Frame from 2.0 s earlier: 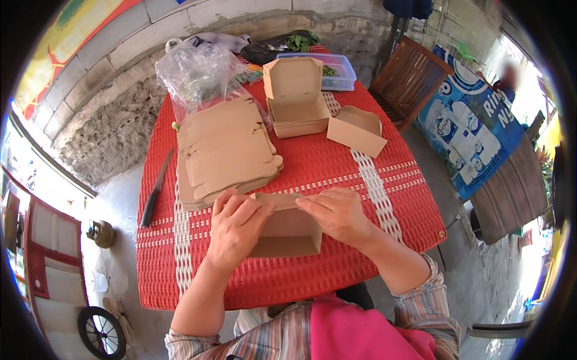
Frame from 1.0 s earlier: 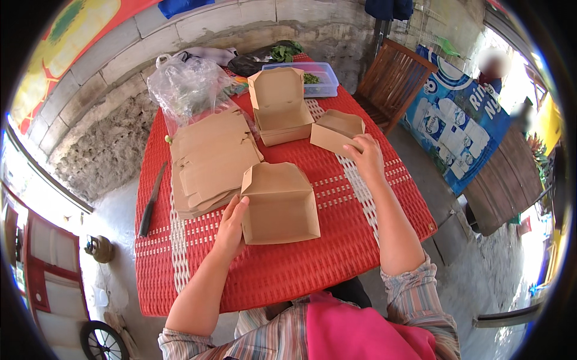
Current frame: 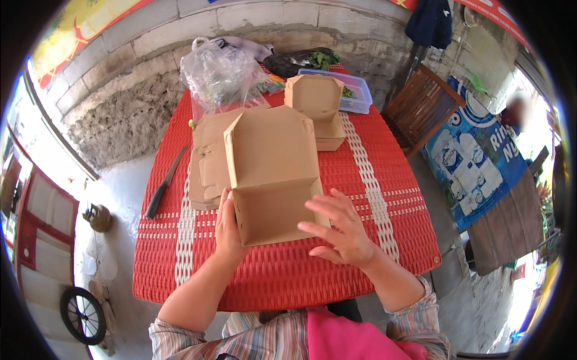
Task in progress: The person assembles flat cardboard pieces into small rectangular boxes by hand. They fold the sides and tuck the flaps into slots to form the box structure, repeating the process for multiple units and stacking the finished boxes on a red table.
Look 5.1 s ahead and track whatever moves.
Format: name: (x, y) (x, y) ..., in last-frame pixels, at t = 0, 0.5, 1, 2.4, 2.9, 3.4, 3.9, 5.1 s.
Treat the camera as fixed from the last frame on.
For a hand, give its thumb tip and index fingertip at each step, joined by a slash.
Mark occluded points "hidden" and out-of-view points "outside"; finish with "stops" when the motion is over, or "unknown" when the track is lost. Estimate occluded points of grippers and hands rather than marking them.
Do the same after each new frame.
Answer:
brown cardboard box: (278, 216) (295, 243) (298, 244) (304, 261) (301, 269) (298, 251) (299, 248) (373, 166)
brown cardboard box: (274, 175) (299, 206) (299, 208) (304, 228) (299, 234) (296, 225) (297, 228) (369, 134)
left hand: (255, 213)/(245, 192) (250, 207)/(261, 193) (259, 202)/(263, 204) (264, 192)/(276, 206) (258, 193)/(263, 211) (259, 189)/(265, 201) (262, 194)/(264, 193) (244, 194)/(238, 179)
right hand: (316, 234)/(312, 223) (330, 195)/(341, 167) (339, 191)/(325, 189) (335, 194)/(334, 195) (328, 208)/(334, 187) (302, 287)/(294, 282) (304, 281)/(289, 277) (307, 201)/(307, 197)

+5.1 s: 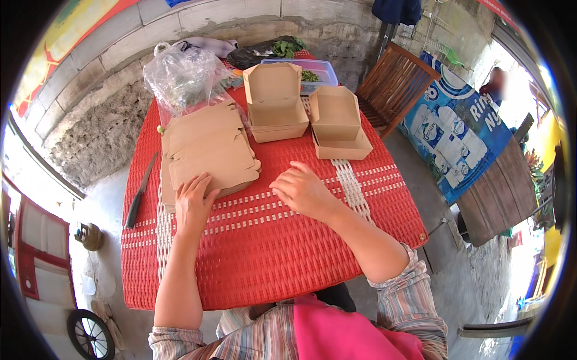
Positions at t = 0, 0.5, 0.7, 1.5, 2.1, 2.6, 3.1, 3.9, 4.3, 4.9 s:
flat die-cut cardboard box blank: (210, 147) (211, 146) (210, 145) (208, 144) (207, 143) (203, 139) (181, 124) (269, 226) (269, 228) (263, 223)
left hand: (215, 191)/(208, 177) (213, 190)/(209, 180) (211, 188)/(210, 180) (207, 186)/(207, 181) (208, 185)/(207, 181) (202, 185)/(201, 184) (174, 177)/(176, 180) (279, 296)/(281, 285) (272, 297)/(272, 286) (268, 273)/(263, 265)
right hand: (277, 191)/(277, 186) (282, 187)/(281, 183) (282, 186)/(282, 183) (283, 186)/(282, 182) (284, 186)/(282, 182) (287, 182)/(285, 179) (290, 179)/(287, 175) (321, 278)/(306, 269) (318, 284)/(308, 275) (306, 266)/(302, 254)

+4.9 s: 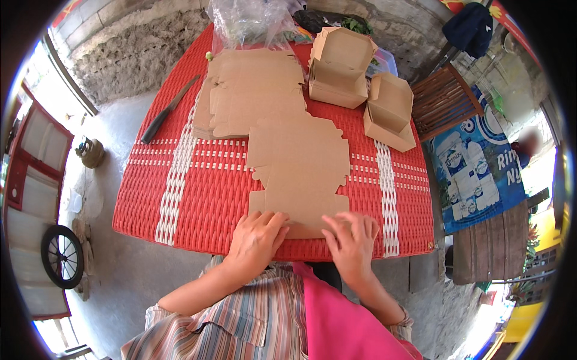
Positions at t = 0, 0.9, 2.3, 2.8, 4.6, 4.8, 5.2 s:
flat die-cut cardboard box blank: (298, 175) (299, 176) (301, 176) (303, 179) (307, 212) stops
left hand: (283, 230)/(282, 220) (264, 256)/(270, 237) (269, 241)/(274, 235) (255, 239)/(261, 233) (253, 261)/(278, 242) stops
right hand: (325, 234)/(326, 221) (322, 252)/(321, 238) (326, 242)/(329, 232) (326, 250)/(332, 234) (343, 260)/(330, 241) stops

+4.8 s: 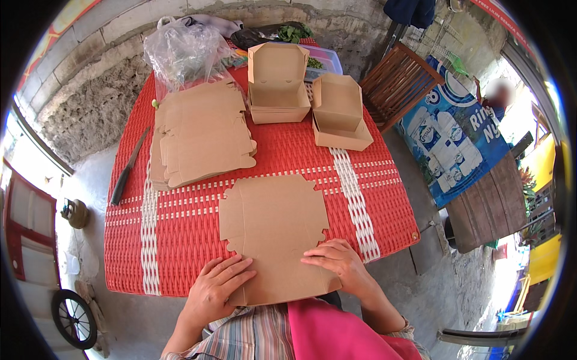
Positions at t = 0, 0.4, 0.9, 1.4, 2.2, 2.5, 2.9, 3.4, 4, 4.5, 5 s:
flat die-cut cardboard box blank: (275, 238) (275, 239) (271, 219) (270, 219) (270, 219) (271, 219) (272, 219) (275, 220) (274, 220) (272, 222) (281, 265)
left hand: (236, 295)/(253, 273) (234, 294)/(251, 274) (247, 254)/(224, 223) (248, 246)/(233, 217) (264, 278)/(262, 256) (245, 279)/(245, 261) (231, 258)/(216, 231) (234, 252)/(228, 243) (233, 251)/(229, 242) (239, 271)/(235, 264) (235, 302)/(248, 296)
right hand: (324, 274)/(304, 259) (321, 277)/(306, 261) (312, 246)/(325, 209) (292, 260)/(287, 240) (293, 268)/(292, 254) (313, 260)/(312, 249) (336, 233)/(344, 206) (323, 234)/(327, 225) (322, 236)/(325, 226) (317, 262)/(314, 242) (321, 277)/(302, 268)

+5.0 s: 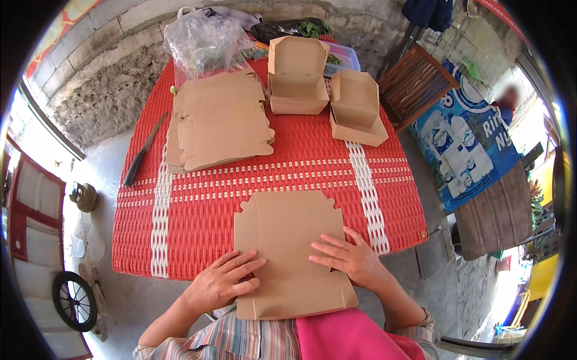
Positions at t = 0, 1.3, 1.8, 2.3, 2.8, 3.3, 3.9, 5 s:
flat die-cut cardboard box blank: (291, 254) (290, 214) (289, 213) (289, 215) (289, 213) (290, 213) (284, 220) (274, 213)
left hand: (243, 289)/(256, 284) (265, 239)/(241, 199) (275, 268)/(278, 249) (257, 271)/(261, 254) (251, 267)/(256, 252) (262, 269)/(256, 236) (274, 271)/(251, 225) (231, 256)/(211, 235)
right hand: (330, 269)/(312, 258) (325, 234)/(338, 232) (288, 272)/(287, 249) (313, 260)/(312, 248) (327, 250)/(332, 231) (328, 260)/(343, 222) (298, 300)/(290, 299) (293, 268)/(286, 261)

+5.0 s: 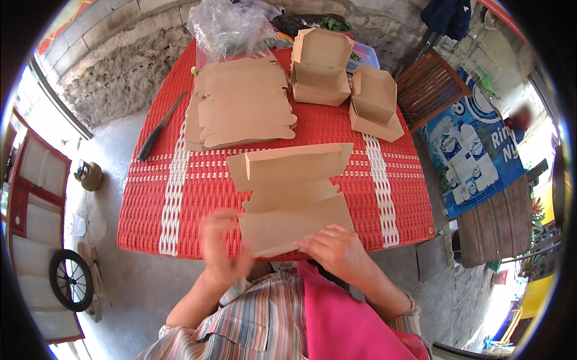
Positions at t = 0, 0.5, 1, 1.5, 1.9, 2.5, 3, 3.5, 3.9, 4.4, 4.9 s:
flat die-cut cardboard box blank: (292, 196) (293, 189) (292, 190) (292, 192) (292, 184) (290, 184) (291, 186) (279, 198) (287, 199) (290, 206) (289, 201)
left hand: (247, 235)/(230, 211) (271, 237)/(273, 222) (278, 263)/(285, 241) (257, 260)/(265, 243) (255, 243)/(254, 229) (262, 245)/(266, 240) (265, 247)/(275, 236) (271, 268)/(272, 231) (297, 270)/(291, 223) (290, 257)/(293, 236) (289, 235)/(294, 221)
right hand: (307, 253)/(300, 244) (295, 236)/(292, 223) (297, 259)/(296, 239) (334, 241)/(334, 227) (339, 233)/(340, 221) (332, 236)/(335, 228) (330, 236)/(329, 229) (344, 239)/(335, 237) (346, 266)/(340, 255) (326, 262)/(320, 239) (324, 225)/(332, 216)

